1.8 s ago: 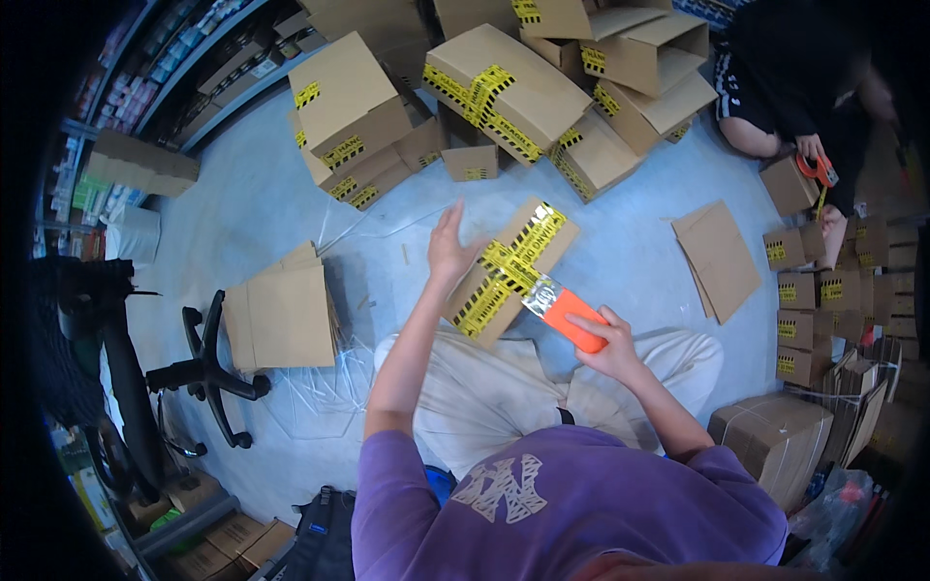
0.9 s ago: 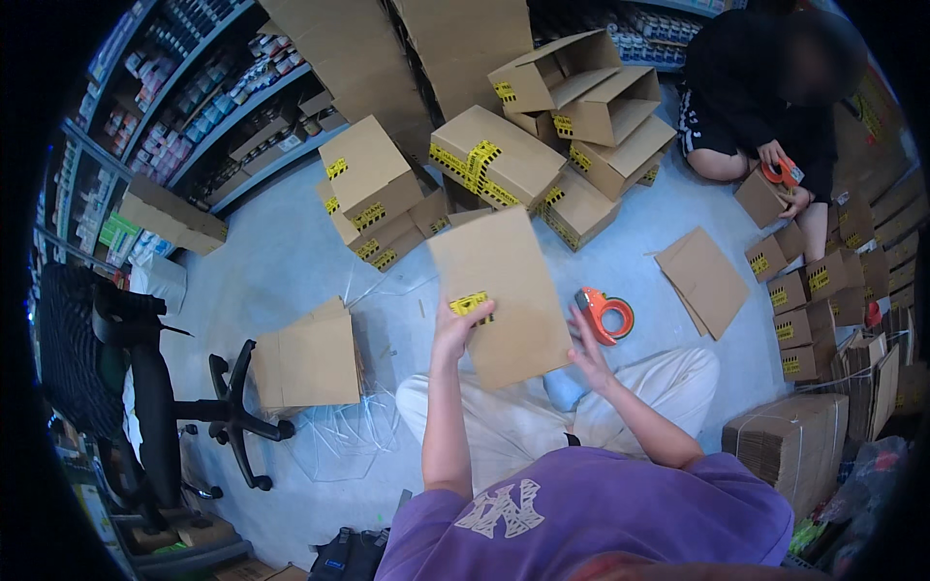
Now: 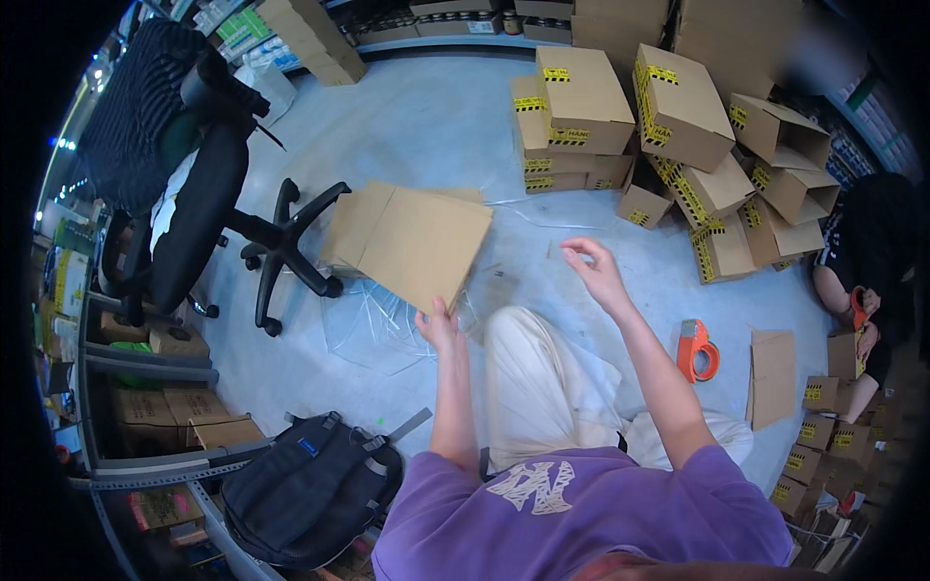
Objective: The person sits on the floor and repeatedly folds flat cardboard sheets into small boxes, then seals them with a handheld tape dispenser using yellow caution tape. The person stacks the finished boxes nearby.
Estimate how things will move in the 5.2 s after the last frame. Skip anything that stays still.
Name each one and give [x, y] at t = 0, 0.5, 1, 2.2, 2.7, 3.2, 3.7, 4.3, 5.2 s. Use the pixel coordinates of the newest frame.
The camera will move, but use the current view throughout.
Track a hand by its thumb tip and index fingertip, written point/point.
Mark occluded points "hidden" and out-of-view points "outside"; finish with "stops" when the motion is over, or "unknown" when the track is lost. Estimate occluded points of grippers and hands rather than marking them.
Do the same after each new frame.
orange tape dispenser: [697, 353] [697, 353] [697, 353] [697, 353] [697, 353] [694, 348] [652, 358] [650, 356] [672, 394]
foldable cardboard box: [410, 243] [381, 240] [659, 295] [634, 338] [623, 344] [632, 353] [626, 339] [629, 332] [638, 349]
left hand: [431, 302]/[423, 302] [388, 316]/[387, 316] [599, 319]/[564, 280] [619, 298]/[609, 300] [613, 298]/[609, 282] [616, 294]/[612, 280] [618, 293]/[615, 280] [627, 309]/[625, 312] [622, 284]/[607, 252]
right hand: [565, 256]/[562, 245] [450, 267]/[466, 229] [664, 333]/[676, 300] [664, 341]/[668, 312] [626, 373]/[635, 340] [678, 365]/[685, 361] [650, 392]/[661, 362] [645, 388]/[652, 358] [665, 417]/[668, 389]

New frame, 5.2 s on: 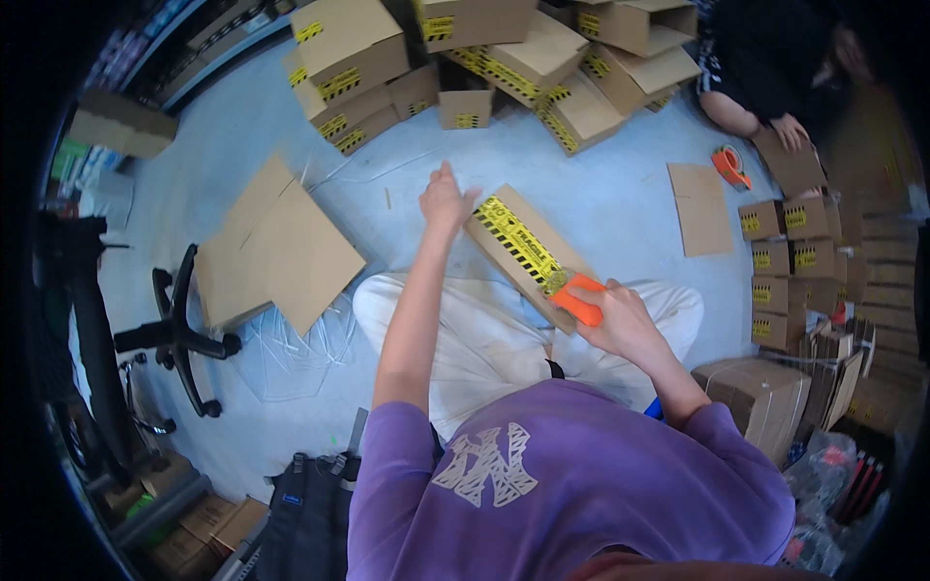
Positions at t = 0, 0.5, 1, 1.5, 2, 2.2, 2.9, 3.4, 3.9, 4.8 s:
orange tape dispenser: [574, 295] [595, 312] [609, 303] [618, 252] [614, 263] [611, 266] [615, 259] [618, 268] [636, 246] [632, 260]
foldable cardboard box: [529, 254] [520, 236] [499, 221] [483, 195] [484, 198] [487, 196] [489, 197] [504, 200] [513, 229] [508, 231]
left hand: [481, 197]/[451, 172] [519, 192]/[504, 156] [550, 256]/[566, 230] [481, 254]/[495, 242] [504, 234]/[480, 179] [503, 233]/[488, 179] [501, 230]/[503, 191] [511, 233]/[520, 200] [493, 298]/[501, 278] [554, 353]/[563, 338]
right hand: [577, 322]/[568, 291] [587, 340]/[578, 310] [598, 284]/[597, 271] [622, 244]/[614, 219] [619, 255]/[610, 229] [617, 257]/[609, 230] [622, 251]/[613, 224] [625, 261]/[610, 232] [650, 247]/[644, 237] [645, 254]/[639, 242]

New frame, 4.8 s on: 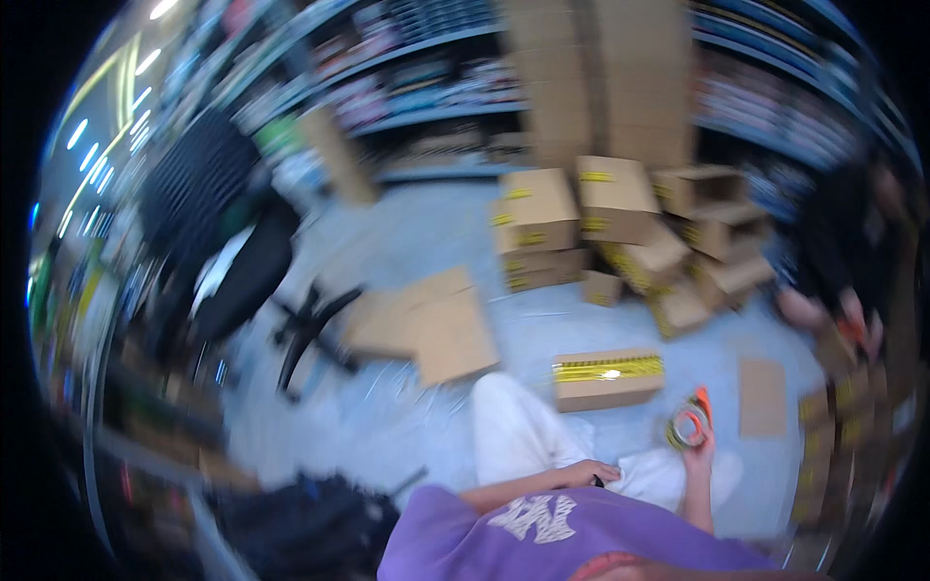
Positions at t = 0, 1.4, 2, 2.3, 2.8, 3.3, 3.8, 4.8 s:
orange tape dispenser: [690, 421] [692, 394] [716, 395] [713, 396] [710, 410] [700, 422] [692, 425] [686, 424]
left hand: [605, 488]/[618, 480] [616, 459]/[618, 454] [618, 463]/[619, 458] [617, 464]/[617, 459] [614, 469]/[615, 466] [618, 467]/[619, 465] [603, 471]/[606, 468] [594, 485]/[606, 474]
right hand: [703, 423]/[702, 414] [700, 392]/[696, 389] [702, 394]/[698, 393] [702, 395]/[699, 395] [712, 410]/[709, 410] [715, 433]/[713, 435] [701, 437]/[703, 430] [693, 437]/[700, 417]

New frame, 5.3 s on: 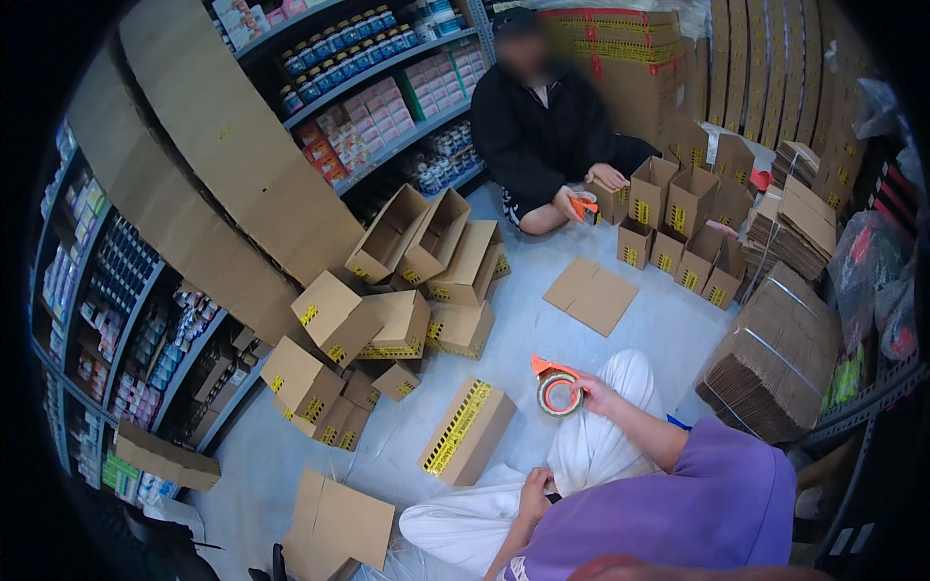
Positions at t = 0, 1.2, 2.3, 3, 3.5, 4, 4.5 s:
orange tape dispenser: [557, 386] [563, 371] [567, 369] [569, 370] [514, 417] [495, 417] [505, 426]
foldable cardboard box: [466, 431] [466, 431] [466, 431] [466, 431] [457, 419] [443, 417] [443, 417]
left hand: [560, 490]/[553, 478] [572, 474]/[566, 454] [571, 474]/[563, 464] [559, 474]/[553, 472] [482, 430]/[456, 403] [456, 418]/[467, 417] [430, 401]/[431, 403]
right hand: [571, 386]/[559, 370] [580, 366]/[564, 356] [582, 361]/[580, 359] [582, 367]/[570, 356] [541, 437]/[516, 419] [527, 435]/[501, 424] [529, 444]/[503, 423]

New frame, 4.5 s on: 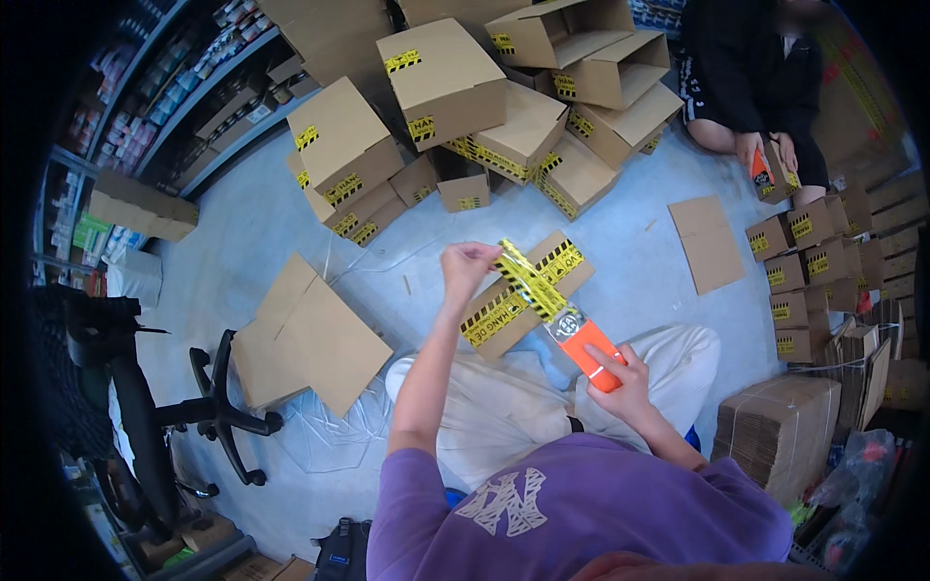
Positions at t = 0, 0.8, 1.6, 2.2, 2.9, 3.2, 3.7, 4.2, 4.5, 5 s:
orange tape dispenser: [589, 349] [584, 353] [629, 291] stops
foldable cardboard box: [525, 293] [526, 291] [449, 284] [332, 105] stops
foldable cardboard box: [324, 334] [324, 334] [324, 334] [324, 324] [505, 311] [514, 306] [506, 301] [525, 310] [540, 292] [521, 309]
left hand: [502, 250]/[500, 251] [558, 307]/[553, 255] [420, 289]/[372, 261] [332, 362]/[320, 370] [498, 280]/[451, 271] [479, 280]/[433, 269] [457, 262]/[433, 259] [445, 312]/[452, 275] [493, 290]/[484, 281] [472, 275]/[464, 267]
right hand: [593, 378]/[587, 343] [591, 387]/[583, 355] [544, 358]/[545, 295] [372, 324]/[382, 301] [553, 365]/[559, 346] [524, 321]/[527, 303] [507, 305]/[509, 294] [576, 300]/[571, 263] [549, 276]/[540, 248] [535, 343]/[536, 302]

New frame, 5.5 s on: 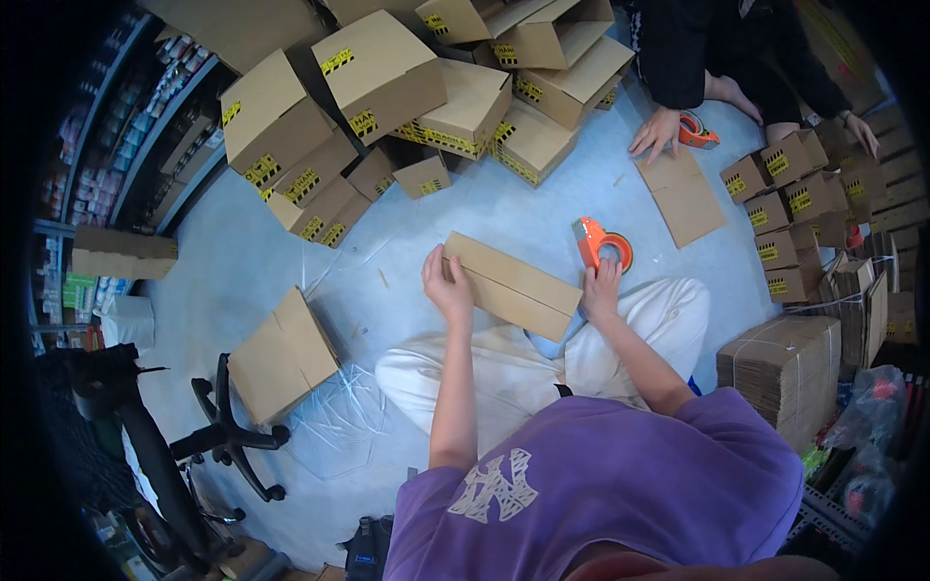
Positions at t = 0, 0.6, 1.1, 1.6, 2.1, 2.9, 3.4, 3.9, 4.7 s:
orange tape dispenser: [603, 247] [528, 271] [526, 287] [480, 262] [563, 305] [600, 332] [608, 281] [564, 300] [561, 301]
foldable cardboard box: [511, 286] [505, 286] [482, 292] [482, 292] [524, 285] [521, 278] [502, 262] [503, 268] [496, 263]
left hand: [455, 257]/[441, 247] [462, 258]/[448, 239] [466, 259]/[486, 271] [449, 239]/[448, 244] [495, 230]/[459, 206] [574, 288]/[562, 248] [476, 338]/[504, 328] [509, 264]/[511, 269] [529, 269]/[511, 223]
right hand: [591, 278]/[591, 269] [554, 305]/[538, 269] [546, 317]/[530, 291] [499, 283]/[478, 257] [572, 328]/[559, 304] [612, 361]/[598, 332] [631, 312]/[614, 282] [591, 330]/[573, 304] [580, 328]/[562, 302]

